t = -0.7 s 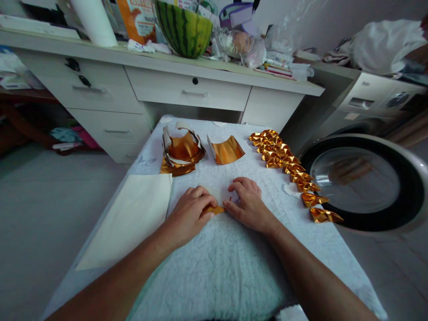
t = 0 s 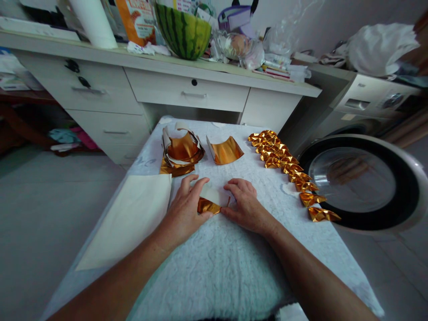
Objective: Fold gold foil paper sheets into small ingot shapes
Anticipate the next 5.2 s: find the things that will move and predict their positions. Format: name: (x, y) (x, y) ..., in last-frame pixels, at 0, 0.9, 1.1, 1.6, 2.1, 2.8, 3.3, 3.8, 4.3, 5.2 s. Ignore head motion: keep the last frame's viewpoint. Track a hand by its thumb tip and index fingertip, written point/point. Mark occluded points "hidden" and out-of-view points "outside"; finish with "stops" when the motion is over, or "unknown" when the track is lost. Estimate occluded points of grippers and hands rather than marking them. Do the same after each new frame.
gold foil paper sheet with white backing: (213, 200) (213, 194) (212, 188) (219, 186) (221, 189) (219, 189) (219, 191) (217, 193) stops
left hand: (210, 210)/(210, 181) (210, 201)/(209, 177) (210, 193)/(209, 179) (211, 192)/(212, 188) (208, 203)/(219, 198) (210, 204)/(216, 202) (216, 210)/(216, 214) (215, 206)/(215, 211) (202, 211)/(215, 205) (203, 210)/(215, 206)
right hand: (222, 210)/(223, 189) (226, 203)/(225, 194) (226, 196)/(231, 175) (229, 187)/(229, 188) (232, 186)/(239, 184) (230, 192)/(230, 187) (230, 194)/(229, 191) (230, 205)/(221, 205) (220, 211)/(217, 207) (220, 211)/(217, 212)

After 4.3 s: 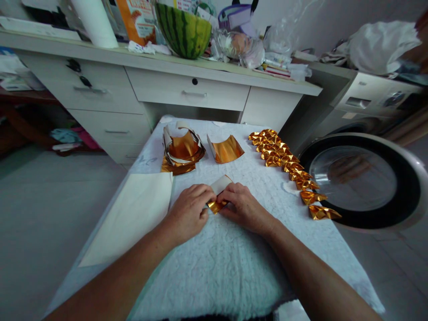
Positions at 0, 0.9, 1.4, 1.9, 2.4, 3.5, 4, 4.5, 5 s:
left hand: (203, 210)/(216, 203) (204, 209)/(216, 204) (209, 205)/(213, 205) (209, 202)/(210, 205) (208, 201)/(208, 204) (208, 201)/(208, 204) (207, 202)/(214, 198) (210, 199)/(216, 199) (206, 201)/(216, 199)
right hand: (220, 210)/(217, 206) (221, 209)/(218, 210) (222, 205)/(220, 207) (218, 203)/(218, 207) (221, 199)/(222, 206) (221, 199)/(222, 205) (219, 199)/(222, 205) (220, 199)/(224, 200) (213, 198)/(222, 186)

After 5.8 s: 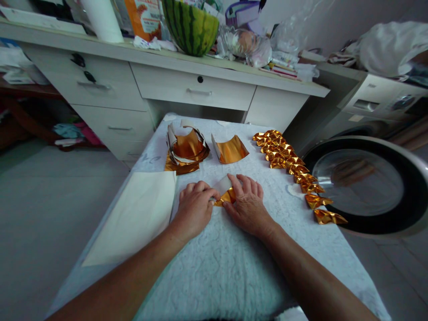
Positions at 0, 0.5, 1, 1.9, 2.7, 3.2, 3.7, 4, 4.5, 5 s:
gold foil paper sheet with white backing: (225, 192) (227, 191) (227, 191) (222, 193) (223, 188) (222, 189) (221, 185) (222, 184) (223, 183) (218, 185)
left hand: (210, 202)/(219, 200) (215, 200)/(220, 200) (219, 200)/(220, 200) (217, 204)/(214, 191) (214, 189)/(204, 175) (212, 186)/(211, 185) (210, 186)/(206, 185) (217, 193)/(217, 181) (217, 193)/(215, 180) (212, 191)/(213, 176)
right hand: (226, 201)/(228, 176) (234, 197)/(239, 182) (243, 187)/(236, 183) (235, 192)/(234, 182) (231, 196)/(235, 188) (229, 195)/(235, 190) (227, 193)/(235, 191) (227, 194)/(236, 191) (224, 198)/(229, 178) (234, 202)/(229, 171)

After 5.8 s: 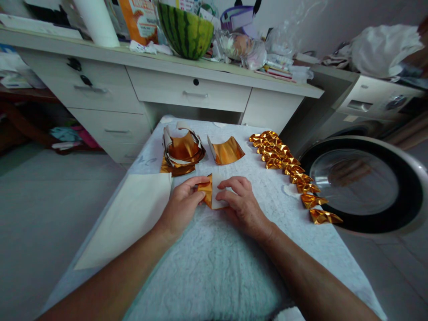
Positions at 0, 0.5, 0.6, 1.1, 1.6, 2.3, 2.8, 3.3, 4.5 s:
left hand: (206, 192)/(211, 179) (202, 193)/(212, 183) (203, 194)/(214, 183) (206, 195)/(216, 186) (203, 199)/(211, 193) (201, 208)/(206, 212) (202, 207)/(205, 212) (206, 208)/(204, 212) (208, 209)/(205, 209)
right hand: (227, 204)/(216, 201) (218, 210)/(211, 214) (218, 211)/(213, 215) (215, 213)/(212, 217) (212, 210)/(212, 211) (212, 206)/(213, 207) (211, 205)/(213, 207) (212, 204)/(214, 207) (213, 204)/(213, 195)

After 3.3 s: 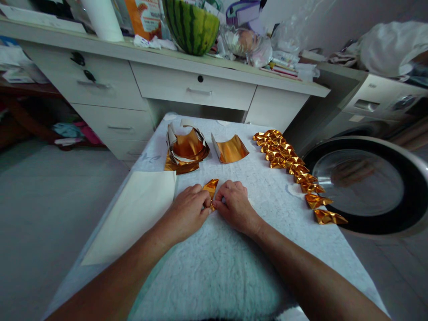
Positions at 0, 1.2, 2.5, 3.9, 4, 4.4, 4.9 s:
left hand: (209, 207)/(208, 210) (211, 207)/(209, 208) (209, 208)/(209, 193) (205, 187)/(206, 180) (203, 187)/(206, 184) (201, 187)/(209, 188) (204, 193)/(212, 190)
right hand: (215, 202)/(217, 205) (216, 203)/(217, 194) (231, 201)/(227, 176) (227, 189)/(226, 178) (226, 191)/(225, 184) (226, 195)/(222, 194) (225, 198)/(221, 199)

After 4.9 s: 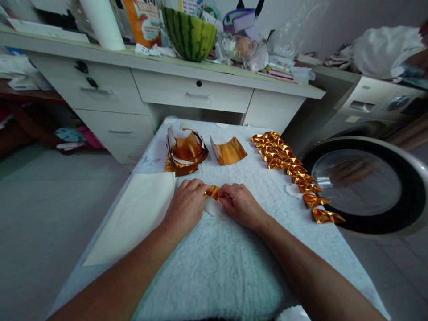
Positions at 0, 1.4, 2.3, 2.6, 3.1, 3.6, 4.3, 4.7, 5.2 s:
left hand: (203, 194)/(211, 192) (212, 216)/(213, 207) (213, 214)/(215, 205) (210, 209)/(214, 206) (214, 212)/(213, 206) (217, 210)/(213, 207) (216, 209)/(215, 211) (214, 208)/(213, 210) (213, 206)/(213, 211)
right hand: (224, 199)/(220, 200) (223, 220)/(216, 209) (221, 213)/(216, 207) (223, 208)/(220, 209) (226, 218)/(217, 210) (221, 205)/(220, 210) (224, 209)/(222, 211) (223, 205)/(221, 207) (231, 202)/(219, 202)

